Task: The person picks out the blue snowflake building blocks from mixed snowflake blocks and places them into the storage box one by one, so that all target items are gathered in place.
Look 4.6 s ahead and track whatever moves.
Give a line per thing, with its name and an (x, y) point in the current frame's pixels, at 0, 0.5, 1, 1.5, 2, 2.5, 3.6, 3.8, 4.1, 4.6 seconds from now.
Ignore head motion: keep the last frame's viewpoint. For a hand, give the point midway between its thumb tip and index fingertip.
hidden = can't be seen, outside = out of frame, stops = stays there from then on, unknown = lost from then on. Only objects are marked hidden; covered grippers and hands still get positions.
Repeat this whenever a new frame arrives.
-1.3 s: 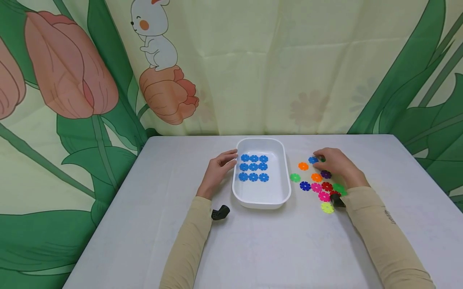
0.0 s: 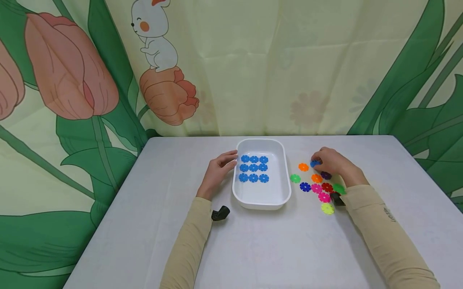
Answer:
blue snowflake block: (315, 163) (315, 164) (312, 160) (301, 150) (283, 148) (264, 150) (251, 151) (248, 155) (245, 161) (244, 173)
right hand: (316, 166) (316, 166) (314, 162) (303, 154) (285, 151) (266, 152) (253, 153) (249, 156) (248, 162) (246, 173)

